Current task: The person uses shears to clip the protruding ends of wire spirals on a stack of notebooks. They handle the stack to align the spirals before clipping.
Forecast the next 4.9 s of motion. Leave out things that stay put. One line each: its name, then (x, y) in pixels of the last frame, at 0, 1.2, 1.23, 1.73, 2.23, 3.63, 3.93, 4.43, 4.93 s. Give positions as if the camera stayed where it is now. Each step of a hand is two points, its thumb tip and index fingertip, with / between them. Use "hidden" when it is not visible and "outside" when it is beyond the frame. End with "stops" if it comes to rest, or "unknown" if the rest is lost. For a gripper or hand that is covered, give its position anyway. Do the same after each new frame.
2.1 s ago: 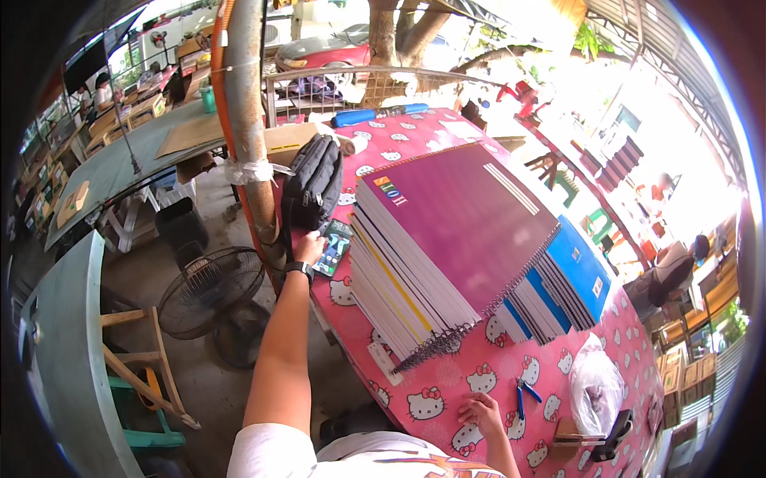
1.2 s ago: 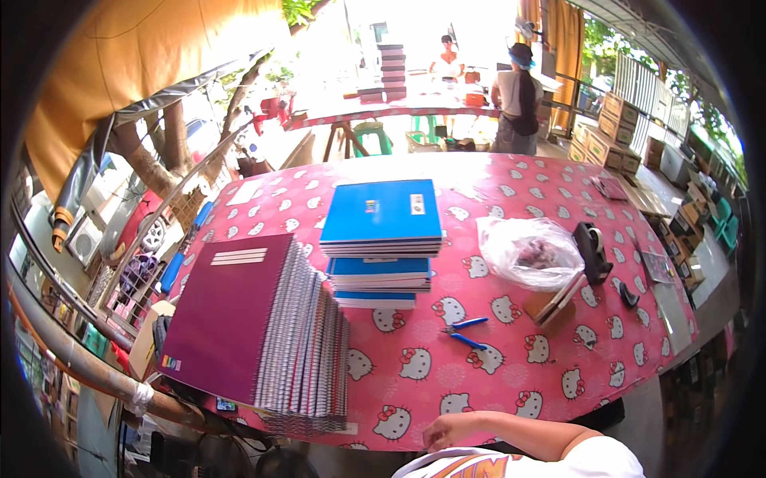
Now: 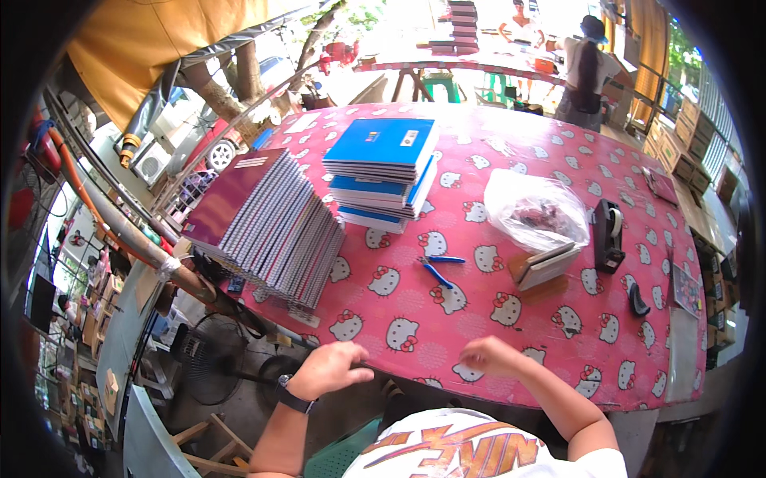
blue-handled wire shears: (436, 266) (384, 254) (374, 254) (278, 260) (261, 254) (364, 281) (435, 316) stops
small wire spiral clipping: hidden hidden hidden hidden hidden (244, 286) (337, 284) hidden hidden
left hand: (371, 376)/(364, 356) (242, 268)/(237, 266) (240, 268)/(236, 265) (240, 265)/(234, 268) (240, 266)/(234, 266) (249, 284)/(247, 280) (338, 286)/(338, 273) (522, 188)/(524, 166) (373, 368)/(383, 366)
right hand: (465, 364)/(462, 361) (404, 260)/(382, 257) (397, 261)/(374, 255) (298, 274)/(290, 251) (287, 271)/(278, 246) (373, 298)/(379, 277) (437, 332)/(448, 307) (464, 373)/(470, 361) (420, 372)/(420, 365)

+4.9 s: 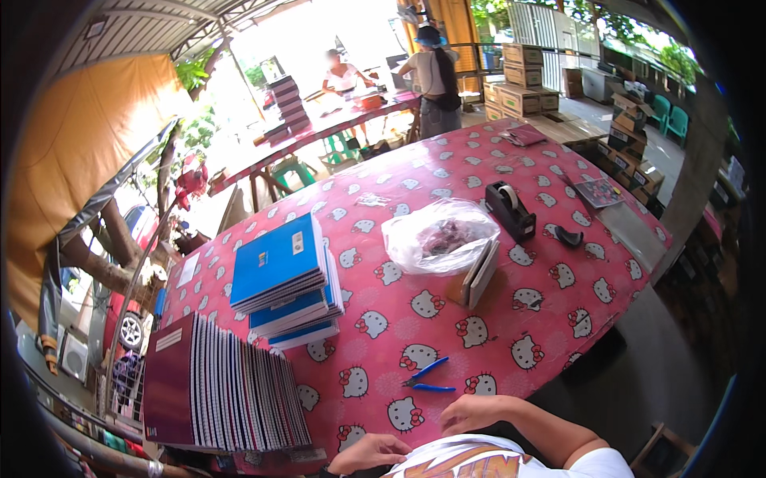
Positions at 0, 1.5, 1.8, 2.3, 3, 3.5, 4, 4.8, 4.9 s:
blue-handled wire shears: (424, 379) (421, 384) (365, 417) (294, 454) (236, 430) (242, 428) stops
left hand: (405, 457)/(411, 449) outside (363, 448)/(359, 437) (311, 463)/(302, 460) (238, 454)/(229, 452) (235, 458)/(231, 460) stops
right hand: (446, 431)/(441, 426) (444, 385)/(432, 372) (385, 411)/(377, 416) (332, 465)/(319, 454) (281, 433)/(258, 412) (277, 433)/(271, 417) (273, 439)/(261, 418) (277, 442)/(269, 422) (275, 443)/(269, 423)

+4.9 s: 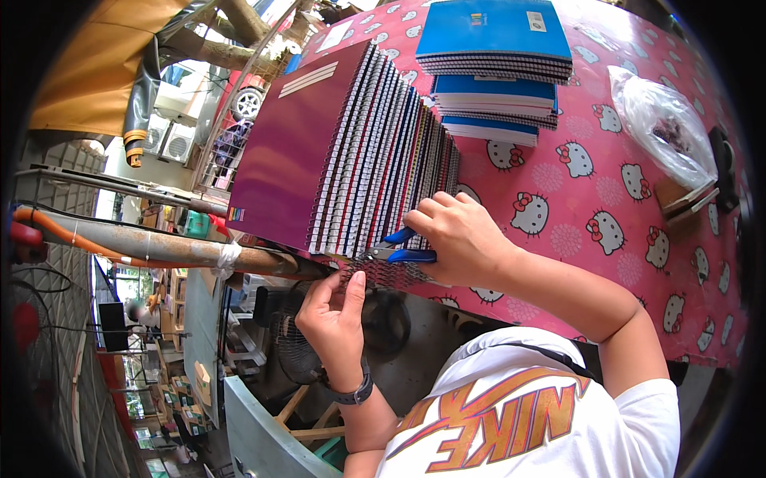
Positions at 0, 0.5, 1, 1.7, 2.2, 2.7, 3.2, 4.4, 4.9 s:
blue-handled wire shears: (399, 247) (405, 243) (400, 249) (406, 248) (408, 249) (421, 246) (417, 252) (422, 252) (428, 250)
left hand: (358, 273)/(345, 272) (343, 270)/(347, 270) (363, 268)/(360, 270) (372, 270)/(358, 266) (375, 275)/(371, 276) (379, 274)/(371, 277) (386, 271)/(373, 274) (392, 272)/(388, 276) (388, 272)/(382, 274)
right hand: (416, 261)/(422, 230) (426, 259)/(430, 230) (428, 262)/(429, 238) (435, 259)/(433, 236) (437, 258)/(430, 230) (450, 250)/(441, 226) (444, 262)/(439, 239) (453, 263)/(442, 233) (454, 261)/(448, 238)

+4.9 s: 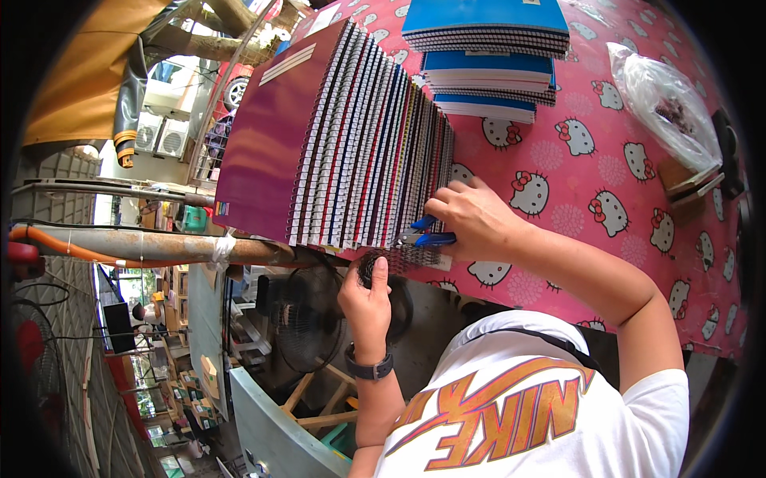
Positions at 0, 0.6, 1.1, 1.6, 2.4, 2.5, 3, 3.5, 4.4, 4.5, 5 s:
blue-handled wire shears: (423, 234) (416, 242) (423, 238) (424, 237) (433, 235) (425, 241) (489, 205) (645, 238) (477, 223) (458, 228) (433, 237)
bunch of black wire clippings: (367, 268) (373, 267) (377, 266) (383, 265) (390, 265) (393, 267) (401, 277) (657, 105) hidden hidden hidden
left hand: (382, 259)/(376, 260) (385, 258)/(377, 257) (394, 255)/(390, 264) (402, 257)/(395, 263) (405, 257)/(393, 256) (408, 258)/(395, 256) (415, 270)/(416, 265) (666, 106)/(658, 104) (417, 273)/(417, 268) (406, 274)/(402, 270) (406, 255)/(395, 257)
right hand: (450, 245)/(444, 221) (448, 251)/(445, 232) (447, 250)/(446, 227) (450, 247)/(445, 221) (457, 246)/(453, 218) (455, 247)/(450, 223) (495, 228)/(496, 211) (646, 241)/(632, 227) (498, 235)/(492, 208) (480, 240)/(474, 213) (456, 247)/(454, 220)

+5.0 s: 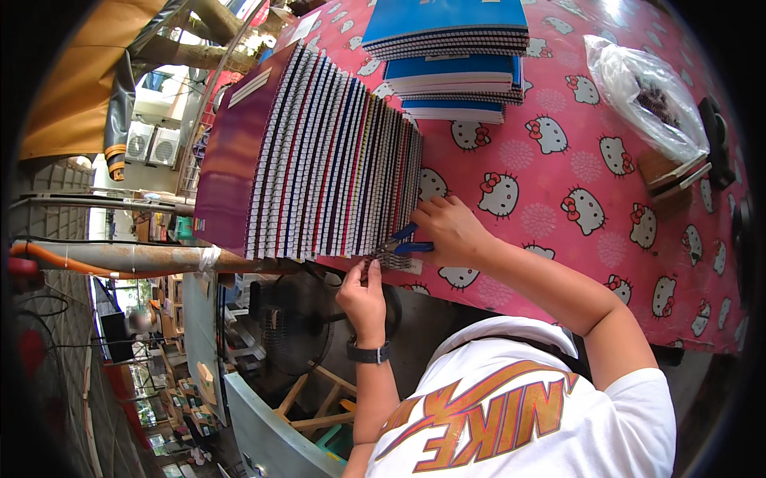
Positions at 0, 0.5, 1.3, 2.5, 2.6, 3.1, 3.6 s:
left hand: (375, 260)/(366, 262) (375, 259)/(367, 259) (375, 258)/(370, 260) (386, 259)/(380, 261) stops
right hand: (424, 250)/(421, 224) (421, 251)/(423, 231) (428, 251)/(425, 230) (436, 240)/(426, 222) stops

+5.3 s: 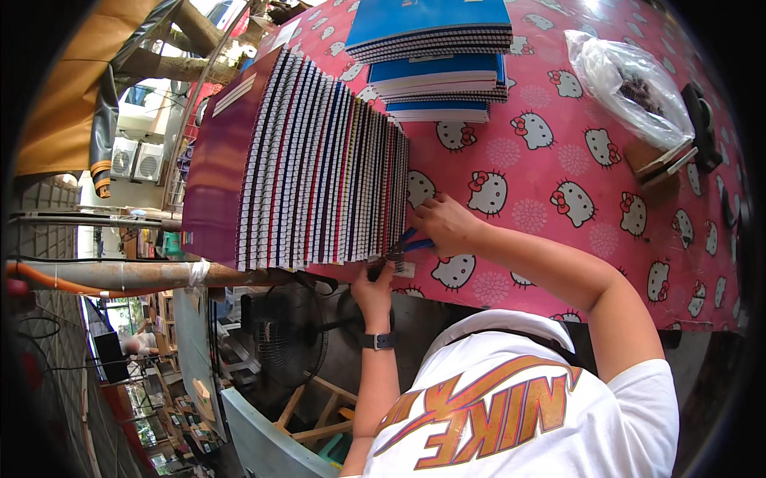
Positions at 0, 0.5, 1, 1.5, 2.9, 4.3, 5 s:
bunch of black wire clippings: (375, 270) (378, 268) (375, 268) (385, 264) (389, 268) (394, 266) (395, 262)
left hand: (391, 262)/(386, 265) (391, 262)/(386, 264) (389, 262)/(384, 262) (398, 258)/(388, 258) (401, 263)/(395, 259) (405, 260)/(396, 259) (410, 258)/(395, 255)

